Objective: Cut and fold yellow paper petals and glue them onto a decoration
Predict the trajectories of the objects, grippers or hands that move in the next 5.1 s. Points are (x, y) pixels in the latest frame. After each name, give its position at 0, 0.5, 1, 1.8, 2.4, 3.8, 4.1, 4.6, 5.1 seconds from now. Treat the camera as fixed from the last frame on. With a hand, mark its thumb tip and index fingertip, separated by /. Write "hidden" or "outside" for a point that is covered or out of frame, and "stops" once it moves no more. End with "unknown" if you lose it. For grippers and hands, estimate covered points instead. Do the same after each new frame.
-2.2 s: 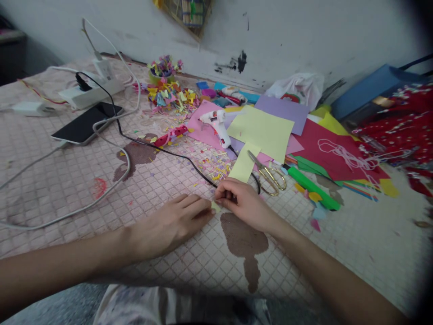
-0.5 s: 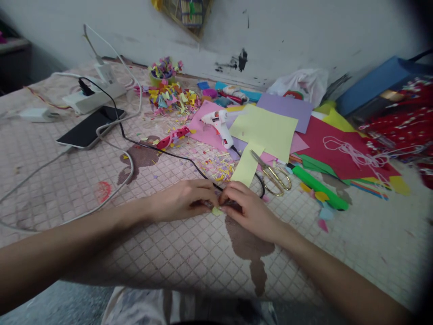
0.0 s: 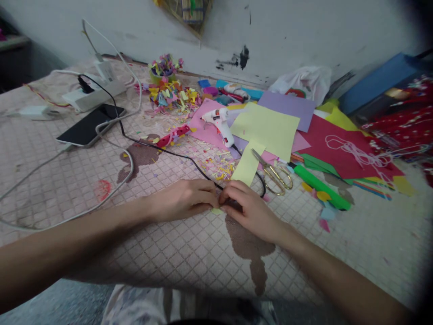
left hand: (213, 206)/(218, 213) (215, 207)/(218, 214) (215, 204)/(217, 210) (214, 204)/(214, 209) (215, 203)/(215, 209) (215, 202)/(218, 200) stops
right hand: (223, 207)/(221, 207) (223, 206)/(221, 207) (224, 207)/(222, 207) (224, 206)/(222, 206) (224, 206)/(224, 208) (232, 222)/(214, 219) (231, 223)/(215, 219) (231, 224)/(216, 221) (236, 222)/(218, 221)

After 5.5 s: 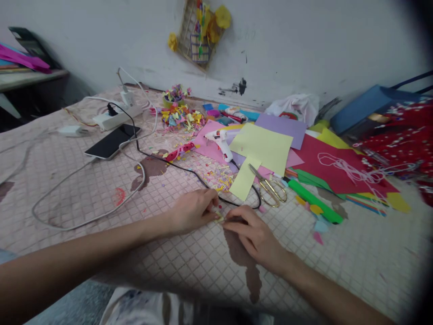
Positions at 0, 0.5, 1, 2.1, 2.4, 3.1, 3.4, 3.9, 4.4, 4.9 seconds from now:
small yellow paper petal: (221, 219) (215, 217) (223, 206) (227, 202) (227, 199) (227, 198) (226, 200) (227, 205) (228, 203) (225, 201)
left hand: (215, 215)/(217, 208) (213, 211)/(217, 208) (226, 212)/(222, 210) (232, 201)/(226, 210) (232, 198)/(227, 207) (232, 205)/(227, 209) (231, 206)/(226, 211) (230, 210)/(224, 212) (231, 202)/(224, 209) (233, 207)/(226, 210)
right hand: (237, 229)/(220, 229) (223, 220)/(221, 215) (231, 210)/(231, 211) (230, 200)/(231, 203) (230, 200)/(231, 202) (230, 200)/(233, 192) (233, 194)/(230, 197) (230, 198)/(231, 207) (231, 198)/(232, 207) (228, 202)/(232, 208)

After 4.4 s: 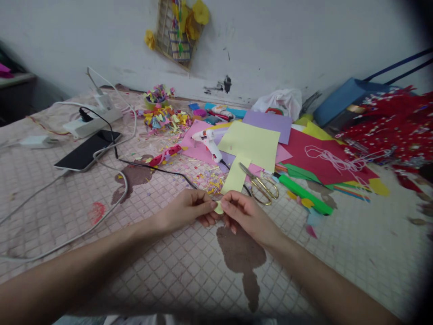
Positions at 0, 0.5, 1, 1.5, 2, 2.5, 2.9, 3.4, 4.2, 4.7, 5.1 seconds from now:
left hand: (221, 206)/(215, 214) (223, 212)/(216, 215) (221, 216)/(215, 220) (219, 211)/(216, 202) (218, 206)/(217, 205) (217, 205)/(213, 205) (219, 206)/(214, 201) (219, 207)/(214, 200) (220, 208)/(214, 202) stops
right hand: (221, 202)/(222, 211) (218, 206)/(223, 212) (218, 204)/(222, 212) (225, 205)/(221, 209) (221, 205)/(220, 207) (220, 208)/(220, 203) (219, 207)/(220, 202) (218, 208)/(221, 200) (219, 206)/(220, 201) stops

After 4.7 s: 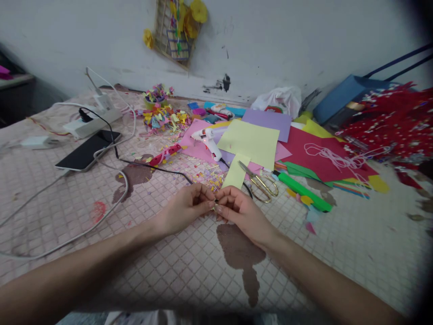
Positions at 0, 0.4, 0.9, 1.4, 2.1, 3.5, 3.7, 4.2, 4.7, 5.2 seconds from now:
small yellow paper petal: (215, 207) (216, 207) (213, 203) (215, 207) (214, 206) (215, 206) (215, 209) (214, 212) (209, 197) (209, 197)
left hand: (218, 204)/(214, 202) (218, 206)/(213, 203) (216, 196)/(213, 196) (218, 201)/(211, 211) (218, 200)/(214, 213) (218, 205)/(212, 211) (219, 206)/(212, 211) (217, 210)/(210, 215) (212, 193)/(205, 201) (211, 193)/(205, 201)
right hand: (215, 206)/(217, 200) (217, 207)/(217, 199) (216, 204)/(221, 213) (216, 205)/(219, 214) (217, 205)/(221, 214) (215, 208)/(219, 214) (216, 209)/(219, 214) (213, 212)/(218, 221) (219, 201)/(218, 212) (218, 206)/(217, 218)

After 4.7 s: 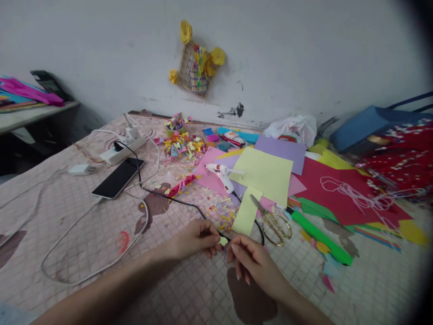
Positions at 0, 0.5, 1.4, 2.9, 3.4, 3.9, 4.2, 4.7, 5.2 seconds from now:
small yellow paper petal: (223, 241) (223, 241) (195, 210) (175, 203) (172, 238) (172, 234) (173, 234) (176, 213) (177, 215)
red paper decoration with petals: (181, 186) (181, 186) (181, 186) (185, 199) (179, 235) (175, 233) stops
white hot glue gun: (221, 174) (221, 174) (221, 174) (221, 174) (221, 174) (221, 172) (221, 172) (227, 188) (218, 201)
left hand: (226, 239)/(218, 242) (225, 239)/(218, 242) (193, 209)/(190, 214) (172, 204)/(170, 209) (172, 238)/(169, 245) (171, 234)/(168, 241) (169, 233)/(168, 238) (170, 217)/(173, 217) (171, 220)/(173, 218)
right hand: (232, 246)/(231, 256) (231, 249)/(229, 260) (227, 249)/(229, 263) (192, 209)/(187, 197) (193, 246)/(184, 233) (221, 185)/(227, 172) (216, 178)/(219, 177) (220, 200)/(220, 198) (213, 213)/(210, 202)

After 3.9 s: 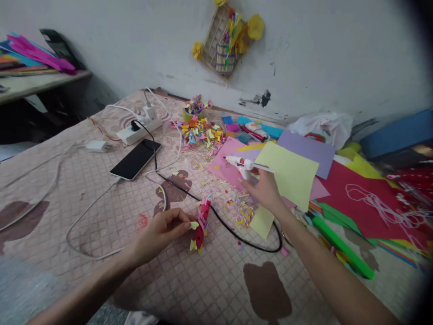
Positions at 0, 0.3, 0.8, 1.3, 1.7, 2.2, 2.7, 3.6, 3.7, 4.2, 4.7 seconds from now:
small yellow paper petal: (194, 225) (194, 224) (200, 205) (200, 206) (198, 204) (198, 204) (197, 202) (196, 199) (196, 198) (198, 198) (196, 203)
white hot glue gun: (244, 166) (243, 166) (253, 185) (243, 197) (243, 198) (241, 200) (239, 206) (239, 214) (240, 212) (242, 211) (244, 205)
left hand: (193, 225)/(189, 231) (191, 223)/(189, 228) (194, 207)/(197, 209) (194, 211)/(197, 209) (195, 208)/(196, 207) (195, 207)/(197, 206) (193, 204)/(194, 203) (193, 202)/(194, 201) (193, 202)/(195, 199) (191, 199)/(193, 201) (188, 207)/(196, 205)
right hand: (242, 179)/(250, 167) (237, 172)/(239, 171) (245, 197)/(242, 194) (236, 208)/(232, 196) (236, 208)/(235, 196) (234, 208)/(238, 203) (235, 205)/(238, 210) (238, 206)/(236, 209) (238, 206)/(236, 209) (240, 204)/(238, 208) (235, 208)/(244, 211)

